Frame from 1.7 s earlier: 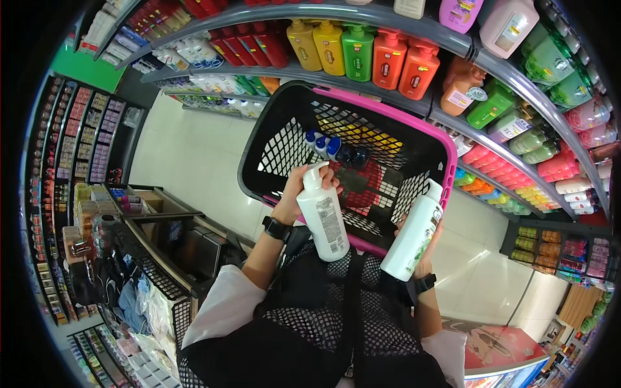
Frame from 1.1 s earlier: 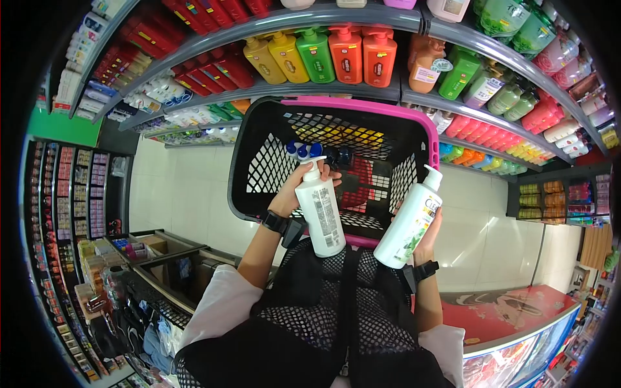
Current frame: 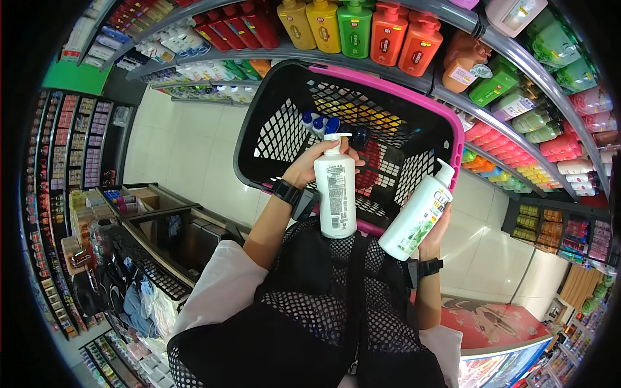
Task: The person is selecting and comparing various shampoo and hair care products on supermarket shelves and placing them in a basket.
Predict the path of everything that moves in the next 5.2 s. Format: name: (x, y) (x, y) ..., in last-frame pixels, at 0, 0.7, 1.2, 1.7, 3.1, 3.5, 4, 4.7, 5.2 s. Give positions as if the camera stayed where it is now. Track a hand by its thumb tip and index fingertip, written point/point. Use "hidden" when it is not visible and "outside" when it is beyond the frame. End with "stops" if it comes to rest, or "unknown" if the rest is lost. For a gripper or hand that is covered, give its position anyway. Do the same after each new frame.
smaller white pump bottle: (336, 190) (338, 193) (338, 191) hidden (392, 135) (388, 130) (391, 127) (379, 134) (379, 134)
white and green Clear shampoo bottle: (417, 214) (416, 215) (415, 215) (415, 214) (422, 200) (439, 189) (443, 186) (434, 191) (423, 197)
right hand: (450, 201)/(423, 187) (449, 201)/(423, 187) (447, 201)/(421, 186) (447, 199)/(420, 185) (450, 189)/(428, 177) (460, 180)/(443, 171) (463, 176)/(446, 168) (457, 179)/(438, 171) (455, 185)/(432, 173)

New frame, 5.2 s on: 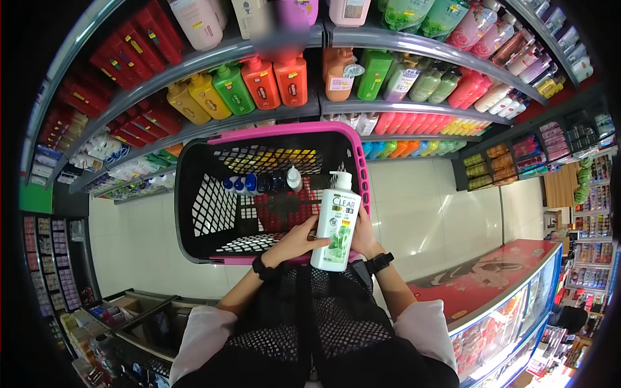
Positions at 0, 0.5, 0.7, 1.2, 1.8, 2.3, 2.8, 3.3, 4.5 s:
white and green Clear shampoo bottle: (336, 225) (329, 225) (327, 228) (301, 233) (294, 240) (293, 239) (293, 239) (295, 238) (267, 274)
left hand: (330, 241)/(325, 216) (338, 227)/(317, 198) (332, 226)/(317, 198) (274, 200)/(314, 205) (274, 197)/(327, 217) (273, 197)/(325, 216) (274, 197)/(325, 216) (276, 197)/(327, 216) (305, 283)/(285, 229)
right hand: (361, 200)/(334, 200) (348, 221)/(340, 197) (346, 224)/(339, 197) (356, 213)/(335, 201) (359, 211)/(339, 201) unknown

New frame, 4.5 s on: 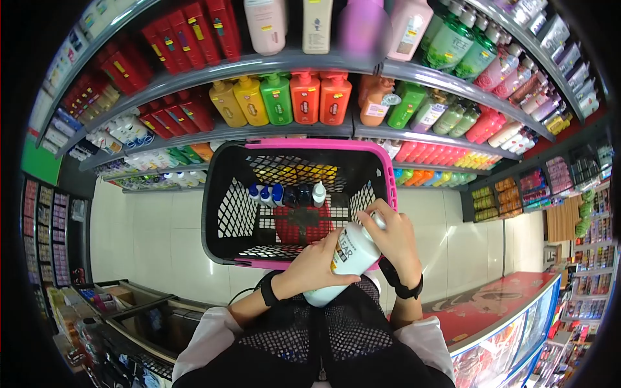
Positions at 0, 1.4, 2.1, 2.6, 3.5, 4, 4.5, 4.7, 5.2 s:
white and green Clear shampoo bottle: (345, 260) (334, 234) (342, 208) (343, 206) (348, 197) stops
left hand: (357, 279)/(341, 228) (260, 247)/(259, 240) (258, 248)/(258, 245) (260, 253)/(260, 251) (264, 274)/(263, 270) (179, 297)/(183, 294) (202, 313)/(205, 310) (175, 296)/(179, 293) (131, 238)/(133, 236)
right hand: (364, 214)/(370, 212) (323, 207)/(327, 207) (327, 201)/(333, 193) (328, 205)/(334, 195) (275, 314)/(274, 289) (222, 301)/(225, 287) (161, 327)/(159, 317) (146, 315)/(144, 307) (102, 232)/(104, 224)

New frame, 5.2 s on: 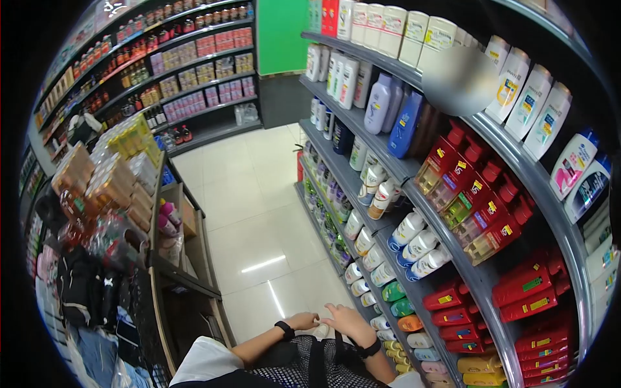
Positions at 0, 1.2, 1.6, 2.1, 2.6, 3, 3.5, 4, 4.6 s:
white and blue Lux pump bottle: (372, 184) (373, 121) (367, 124) (371, 112) (387, 121) (386, 154) (355, 285) outside hidden
white and gold Lux pump bottle: (383, 198) (384, 151) (378, 153) (373, 154) (386, 141) (374, 178) (335, 315) outside hidden
left hand: (320, 326)/(319, 319) (378, 155)/(382, 141) (368, 160)/(376, 146) (369, 147)/(378, 144) (377, 143)/(390, 166) (387, 180)/(380, 208) (372, 286)/(359, 312) outside outside
right hand: (323, 320)/(329, 306) (378, 165)/(396, 166) (373, 170)/(388, 172) (380, 178)/(386, 183) (387, 181)/(390, 187) (372, 221)/(372, 217) (341, 336)/(346, 321) outside outside

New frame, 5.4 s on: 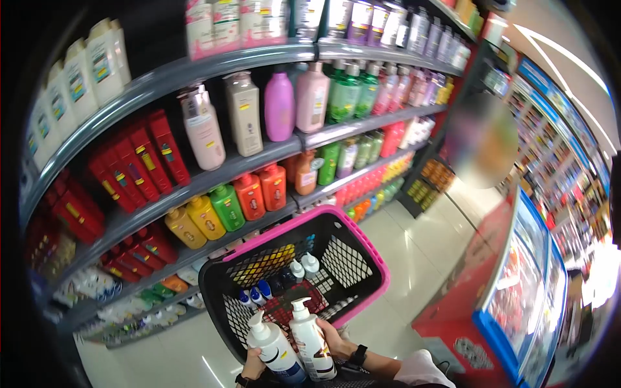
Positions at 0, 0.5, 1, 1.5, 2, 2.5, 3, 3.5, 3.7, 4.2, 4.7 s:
white and blue Lux pump bottle: (276, 351) (338, 373) (349, 367) (341, 361) (323, 350) (320, 353) (322, 343) (319, 347) stops
white and gold Lux pump bottle: (311, 344) (361, 337) (370, 340) (371, 339) (364, 334) (356, 330) stops
left hand: (259, 345)/(277, 330) (322, 379)/(307, 360) (320, 367)/(327, 348) (293, 352)/(326, 336) (297, 349)/(301, 337) (274, 350)/(302, 329) (293, 337)/(308, 322) (279, 343)/(288, 329) (288, 340)/(293, 327) (284, 337)/(294, 326) (283, 336)/(301, 324)
right hand: (317, 318)/(296, 326) (351, 304)/(335, 332) (362, 309)/(348, 342) (367, 306)/(349, 339) unknown

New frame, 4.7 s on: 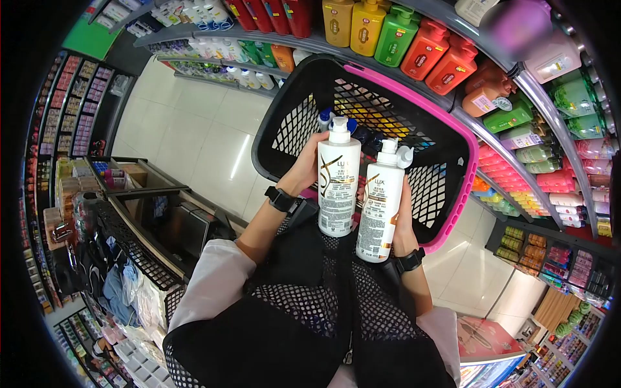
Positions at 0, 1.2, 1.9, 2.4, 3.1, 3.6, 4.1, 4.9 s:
white and blue Lux pump bottle: (338, 182) (330, 180) (330, 177) (329, 172) (322, 166) stops
white and gold Lux pump bottle: (380, 207) (386, 198) (393, 195) (391, 192) (440, 165) (385, 163) (374, 175) (385, 185)
left hand: (327, 132)/(355, 143) (310, 129)/(343, 140) (312, 128)/(344, 138) (310, 125)/(339, 135) (295, 127)/(325, 130) (287, 131)/(313, 131) (289, 135)/(313, 134) (295, 132)/(316, 132)
right hand: (407, 175)/(369, 178) (408, 171)/(376, 174) (414, 175)/(386, 172) (415, 172)/(386, 163) (435, 167)/(461, 149) (380, 172)/(383, 152) (371, 182)/(375, 164) (397, 195)/(389, 172)

